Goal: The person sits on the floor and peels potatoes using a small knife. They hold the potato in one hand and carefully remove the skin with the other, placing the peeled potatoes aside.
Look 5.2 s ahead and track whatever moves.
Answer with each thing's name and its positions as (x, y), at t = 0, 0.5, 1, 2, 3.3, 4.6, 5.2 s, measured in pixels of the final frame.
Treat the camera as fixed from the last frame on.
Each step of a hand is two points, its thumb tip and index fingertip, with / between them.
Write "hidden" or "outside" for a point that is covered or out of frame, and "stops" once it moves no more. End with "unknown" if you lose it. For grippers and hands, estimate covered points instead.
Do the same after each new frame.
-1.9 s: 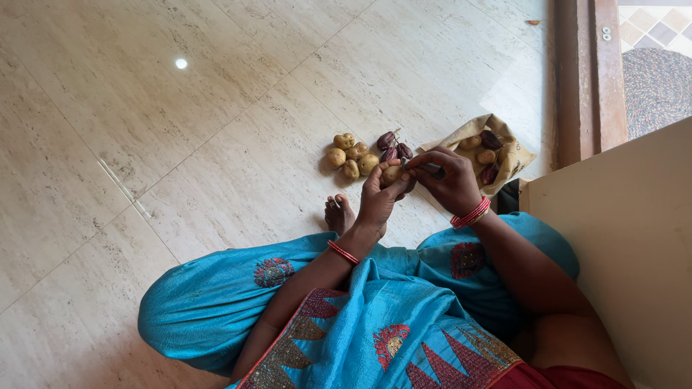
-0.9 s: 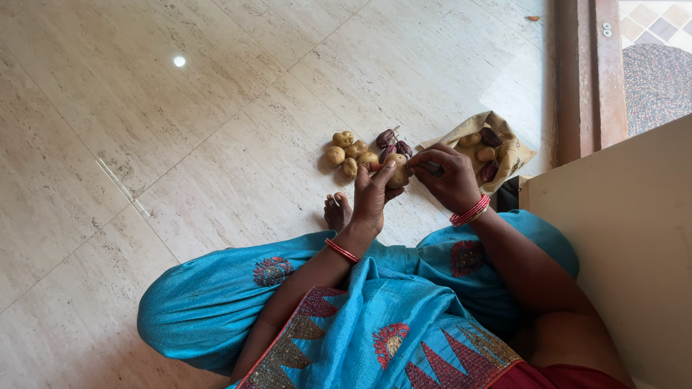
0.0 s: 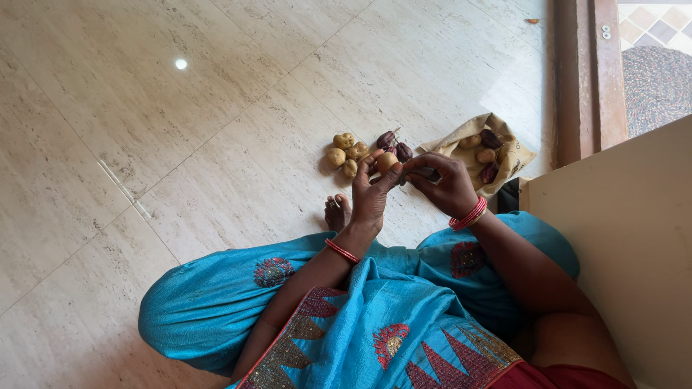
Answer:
light brown potato: (388, 165) (401, 171) (391, 165) (398, 175) (397, 175) (398, 172) (387, 167)
small metal peeling knife: (419, 172) (425, 163) (420, 171) (424, 164) (424, 164) (429, 161) (415, 172)
left hand: (397, 167)/(383, 151) (410, 176)/(402, 154) (394, 166)/(382, 151) (397, 172)/(401, 161) (394, 169)/(391, 165) (385, 163)/(397, 162) (372, 158)/(384, 149)
right hand: (407, 180)/(406, 168) (415, 167)/(414, 157) (410, 177)/(408, 167) (414, 169)/(414, 158) (414, 169)/(412, 159) (417, 164)/(416, 154) (406, 178)/(404, 169)

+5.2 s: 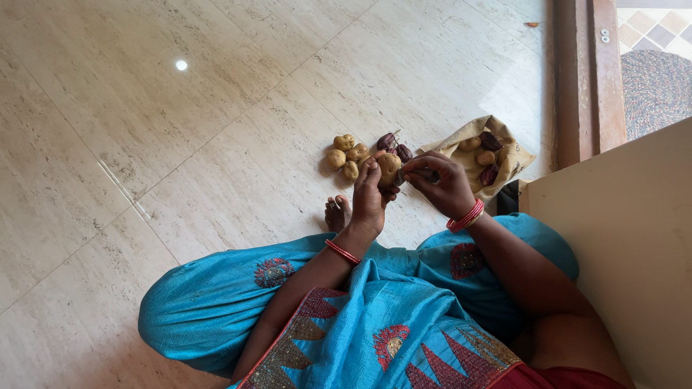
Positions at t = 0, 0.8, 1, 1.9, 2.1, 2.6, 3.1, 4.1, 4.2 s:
light brown potato: (388, 169) (390, 167) (382, 168) (386, 172) (382, 169) (405, 182) (379, 167) stops
small metal peeling knife: (416, 174) (414, 177) (405, 187) (413, 180) (404, 187) (423, 168) (402, 187) (411, 181) (407, 183)
left hand: (373, 160)/(386, 151) (388, 165)/(387, 151) (372, 162)/(380, 150) (377, 165)/(385, 159) (375, 163)/(383, 156) (399, 171)/(405, 160) (379, 163)/(374, 149) (391, 171)/(386, 157) (385, 166)/(378, 156)
right hand: (406, 180)/(405, 170) (404, 182)/(401, 171) (397, 193)/(393, 185) (401, 186)/(401, 174) (396, 194)/(393, 183) (413, 170)/(411, 161) (397, 193)/(391, 184) (401, 183)/(399, 173) (399, 188)/(396, 180)

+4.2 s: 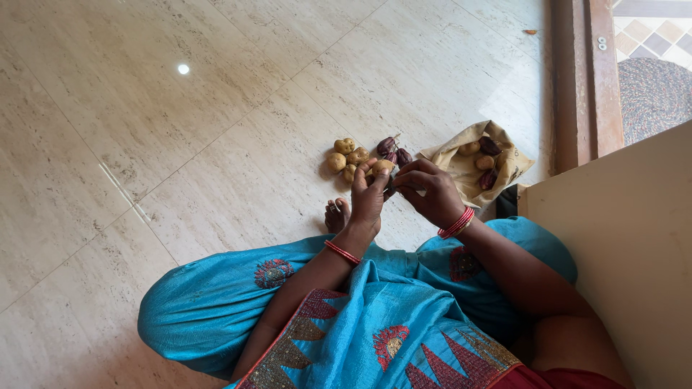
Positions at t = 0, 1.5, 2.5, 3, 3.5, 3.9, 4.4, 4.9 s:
light brown potato: (383, 171) (386, 175) (379, 168) (400, 175) (382, 165) (385, 165) (405, 181) (379, 168)
small metal peeling knife: (407, 185) (411, 183) (408, 183) (425, 164) (414, 177) (415, 176) (424, 166) (411, 180)
left hand: (384, 169)/(378, 158) (382, 166)/(386, 156) (382, 169)/(372, 149) (403, 182)/(400, 152) (384, 169)/(375, 149) (384, 170)/(379, 148) (405, 185)/(402, 162) (378, 164)/(368, 153)
right hand: (399, 189)/(396, 182) (399, 188)/(397, 176) (398, 189)/(396, 177) (414, 167)/(413, 156) (402, 182)/(401, 171) (405, 181)/(403, 171) (415, 171)/(413, 160) (401, 185)/(400, 175)

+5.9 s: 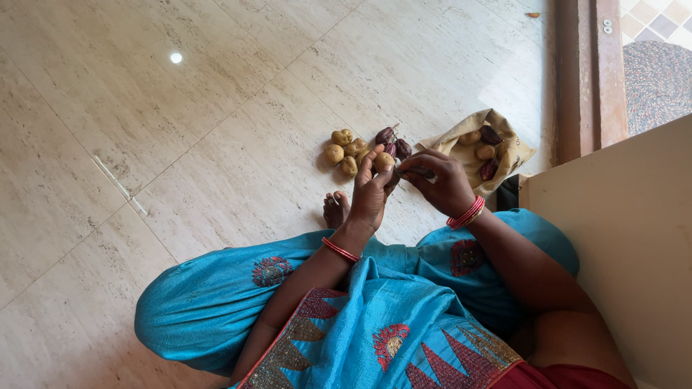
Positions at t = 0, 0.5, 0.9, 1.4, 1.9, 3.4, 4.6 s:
light brown potato: (384, 164) (391, 166) (405, 176) (382, 160) (403, 171) (409, 180) (405, 170)
small metal peeling knife: (415, 172) (418, 169) (424, 162) (412, 174) (426, 161) (428, 162) (434, 159)
left hand: (391, 166)/(385, 143) (395, 171)/(390, 152) (406, 178)/(404, 155) (385, 163)/(378, 143) (402, 176)/(402, 148) (409, 177)/(409, 158) (411, 174)/(409, 167)
right hand: (404, 177)/(402, 167) (407, 174)/(406, 163) (414, 166)/(412, 155) (400, 180)/(398, 170) (415, 164)/(414, 153) (416, 165)/(415, 155) (421, 160)/(420, 152)

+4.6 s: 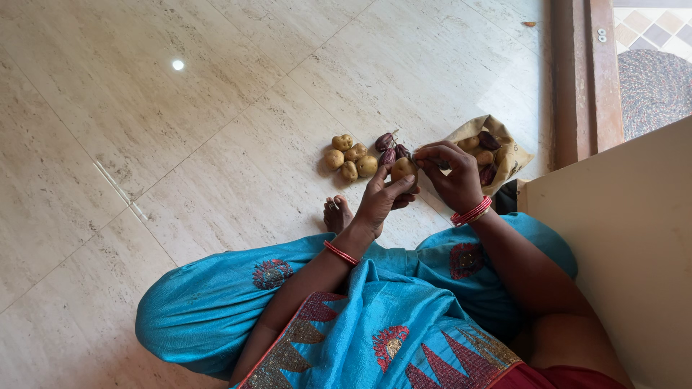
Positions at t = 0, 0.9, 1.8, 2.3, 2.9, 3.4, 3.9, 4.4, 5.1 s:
light brown potato: (403, 173) (383, 166) (391, 167) (399, 172) (387, 166) (385, 164) (390, 169) (390, 170) (401, 177)
small metal peeling knife: (431, 162) (416, 176) (421, 172) (421, 168) (416, 171) (415, 172) (417, 171) (417, 170) (421, 166)
left hand: (410, 176)/(407, 169) (384, 164)/(388, 160) (391, 167)/(385, 150) (401, 175)/(397, 155) (389, 166)/(384, 154) (386, 165)/(379, 152) (394, 171)/(388, 156) (394, 170)/(388, 155) (402, 179)/(399, 159)
right hand: (419, 162)/(418, 155) (405, 179)/(402, 170) (410, 176)/(405, 163) (412, 171)/(409, 159) (410, 177)/(405, 166) (409, 179)/(404, 167) (409, 177)/(405, 164) (410, 177)/(406, 164) (415, 171)/(411, 159)

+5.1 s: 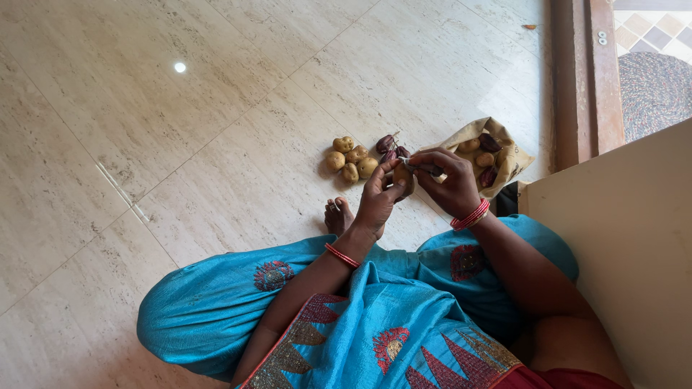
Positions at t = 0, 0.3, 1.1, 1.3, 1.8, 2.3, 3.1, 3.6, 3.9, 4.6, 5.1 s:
light brown potato: (402, 178) (386, 168) (397, 174) (391, 170) (381, 167) (401, 177) (386, 165) (395, 174) (380, 171) (393, 176) (375, 168)
small metal peeling knife: (422, 168) (416, 175) (422, 168) (418, 172) (405, 184) (424, 170) (407, 185) (420, 169) (412, 179) (419, 172) (409, 181)
left hand: (403, 181)/(400, 160) (389, 172)/(379, 151) (396, 171)/(387, 169) (395, 172)/(384, 162) (380, 163)/(369, 159) (405, 177)/(393, 162) (378, 158)/(374, 168) (402, 175)/(387, 155) (386, 165)/(376, 156) (396, 171)/(387, 164) (381, 166)/(369, 158)
right hand: (416, 173)/(412, 160) (409, 181)/(404, 168) (412, 173)/(410, 161) (410, 177)/(406, 165) (396, 193)/(391, 181) (413, 173)/(412, 161) (397, 192)/(394, 181) (412, 174)/(409, 162) (402, 185)/(401, 173) (409, 177)/(407, 165) (400, 189)/(397, 177)

